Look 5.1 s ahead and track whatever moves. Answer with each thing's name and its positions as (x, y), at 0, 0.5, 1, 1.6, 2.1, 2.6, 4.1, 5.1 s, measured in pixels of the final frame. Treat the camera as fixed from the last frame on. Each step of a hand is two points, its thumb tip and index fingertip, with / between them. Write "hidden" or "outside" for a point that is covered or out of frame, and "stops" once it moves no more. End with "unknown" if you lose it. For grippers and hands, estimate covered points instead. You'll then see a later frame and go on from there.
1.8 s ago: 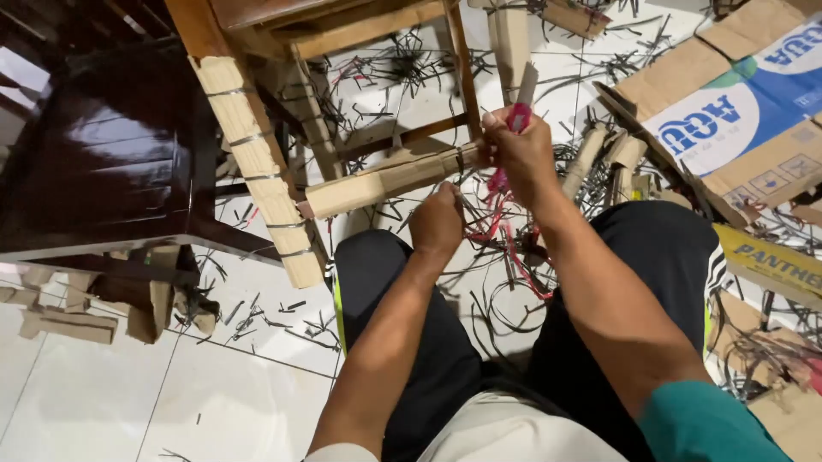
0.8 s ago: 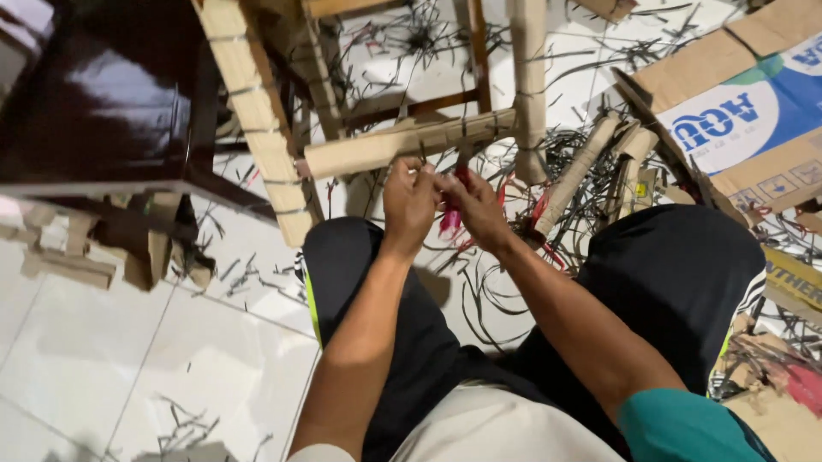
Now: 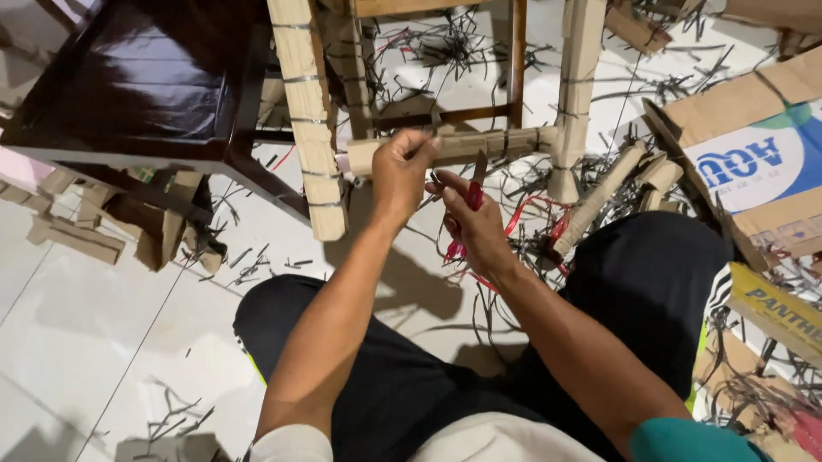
pink utility knife: (473, 198) (478, 165) (510, 197) (495, 213) (445, 225) (414, 204) (438, 151) (430, 115)
black plastic tying string: (432, 171) (442, 157) (460, 194) (452, 198) (424, 195) (402, 178) (404, 143) (407, 134)
left hand: (437, 141)/(439, 142) (445, 127)/(443, 125) (447, 153)/(446, 136) (439, 181)/(432, 133) (404, 160)/(402, 153) (422, 126)/(399, 141) (409, 144)/(402, 137) (406, 149)/(398, 169)
right hand: (442, 188)/(438, 172) (458, 149)/(451, 157) (501, 178)/(490, 183) (482, 201)/(474, 205) (429, 215)/(423, 220) (410, 185)/(409, 179) (410, 150)/(412, 157) (412, 129)/(404, 127)

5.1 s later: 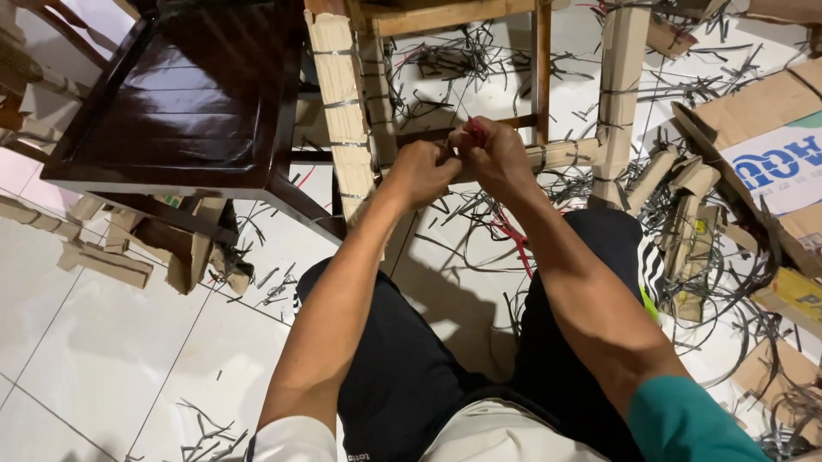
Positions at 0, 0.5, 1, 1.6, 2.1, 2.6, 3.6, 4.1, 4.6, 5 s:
pink utility knife: (477, 132) (500, 132) (477, 151) (493, 140) (490, 140) (522, 117) (493, 154) (507, 156) (508, 153) (516, 147)
black plastic tying string: (453, 153) (460, 160) (458, 163) (448, 168) (452, 161) (474, 152) (460, 156) stops
left hand: (452, 168)/(444, 189) (438, 165)/(453, 168) (461, 141)/(465, 154) (440, 183)/(451, 158) (443, 175)/(453, 150) (464, 162)/(470, 159) (460, 155)/(464, 166) (459, 170)/(455, 173) (450, 173)/(448, 171) (438, 171)/(447, 162)
right hand: (458, 147)/(449, 146) (483, 154)/(466, 148) (454, 170)/(444, 159) (464, 148)/(463, 149) (460, 152)/(456, 144) (488, 123)/(487, 100) (461, 163)/(456, 161) (476, 152)/(478, 157) (479, 142)/(475, 142) (481, 149)/(482, 135)

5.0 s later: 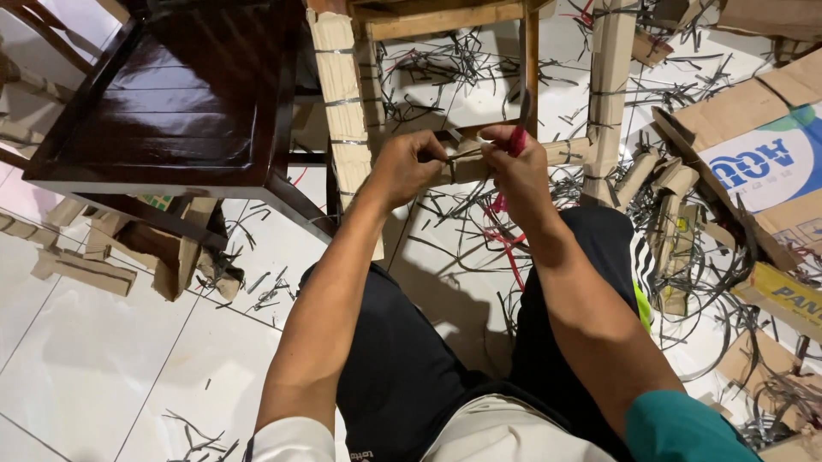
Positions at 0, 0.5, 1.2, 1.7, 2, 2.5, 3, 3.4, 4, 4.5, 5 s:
pink utility knife: (515, 142) (497, 158) (493, 144) (497, 144) (509, 148) (485, 158) (473, 167) (481, 161) (477, 157) (471, 189) (477, 182)
black plastic tying string: (464, 154) (459, 155) (457, 158) (457, 152) (460, 154) (449, 152) (447, 160) (450, 154) stops
left hand: (439, 166)/(447, 158) (441, 159)/(445, 153) (452, 169)/(453, 171) (449, 163)/(446, 165) (448, 163)/(445, 165) (448, 156)/(451, 162) (453, 165)/(455, 156) (439, 164)/(455, 157) (441, 158)/(453, 146) (431, 140)/(439, 140) (429, 125)/(437, 126)
right hand: (481, 144)/(482, 131) (465, 165)/(467, 146) (467, 141)/(462, 148) (460, 147)/(455, 152) (477, 142)/(480, 143) (455, 160)/(453, 165) (447, 183)/(446, 183) (460, 164)/(450, 151) (457, 167)/(450, 165) (460, 190)/(451, 184) (451, 179)/(444, 175)

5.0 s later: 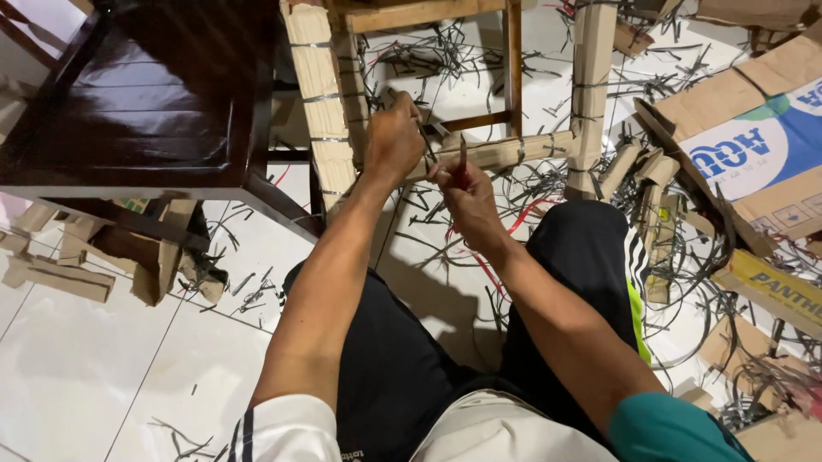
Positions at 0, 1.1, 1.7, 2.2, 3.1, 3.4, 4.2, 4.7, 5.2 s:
pink utility knife: (461, 178) (464, 184) (465, 185) (470, 158) (457, 161) (448, 159) (449, 162) (443, 157) (463, 153)
black plastic tying string: (429, 149) (432, 150) (444, 163) (445, 154) (437, 148) (433, 151) (427, 151) (425, 154) (433, 155)
left hand: (412, 122)/(420, 122) (431, 142)/(434, 150) (443, 154)/(444, 153) (439, 174)/(443, 164) (443, 148)/(441, 159) (433, 146)/(434, 158) (428, 152)/(419, 134) (419, 158)/(412, 132) (434, 165)/(430, 153)
right hand: (435, 176)/(427, 173) (436, 175)/(433, 181) (437, 187)/(437, 193) (452, 154)/(441, 152) (437, 155)/(437, 148) (432, 151)/(440, 158) (430, 160)/(430, 154) (441, 163)/(439, 168) (449, 168)/(437, 161)

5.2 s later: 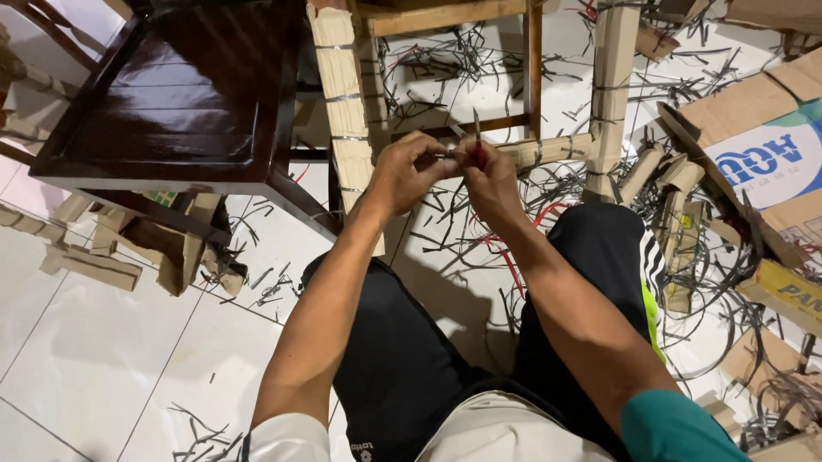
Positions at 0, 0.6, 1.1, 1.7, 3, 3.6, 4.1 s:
pink utility knife: (479, 154) (473, 192) (477, 187) (458, 197) (485, 174) (471, 149) (509, 183)
black plastic tying string: (450, 155) (444, 167) (450, 184) (425, 193) (440, 155) (444, 153) (469, 171)
left hand: (450, 165)/(446, 153) (432, 135)/(432, 141) (451, 170)/(455, 169) (420, 164)/(417, 179) (448, 139)/(451, 141) (448, 130)/(453, 139) (472, 139)/(480, 143)
right hand: (465, 168)/(452, 161) (455, 189)/(454, 199) (458, 194)/(453, 192) (442, 204)/(457, 207) (479, 184)/(483, 177) (460, 158)/(469, 153) (483, 170)/(472, 174)

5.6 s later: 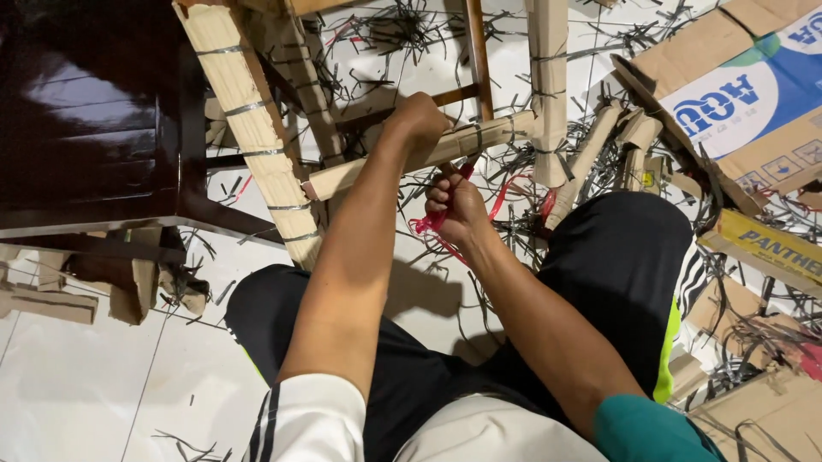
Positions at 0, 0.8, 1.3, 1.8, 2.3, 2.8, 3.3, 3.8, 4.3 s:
pink utility knife: (456, 186) (474, 190) (486, 167) (458, 207) (453, 161) (478, 151) (460, 169) (491, 182) (479, 190)
black plastic tying string: (437, 177) (440, 174) (446, 172) (429, 189) (432, 156) (436, 168) (424, 179) (454, 189) (447, 181)
left hand: (449, 125)/(439, 130) (443, 121)/(439, 133) (451, 135)/(443, 152) (430, 135)/(439, 148) (433, 142)/(443, 155) (423, 170)/(418, 170) (422, 186)/(422, 188) (452, 183)/(459, 181) (445, 171)/(448, 172)
right hand: (440, 176)/(448, 177) (443, 180)/(443, 177) (448, 164)/(443, 162) (433, 200)/(427, 200) (414, 166)/(413, 135) (455, 145)/(453, 152) (427, 165)/(430, 171) (465, 170)/(461, 178) (457, 181)/(452, 181)

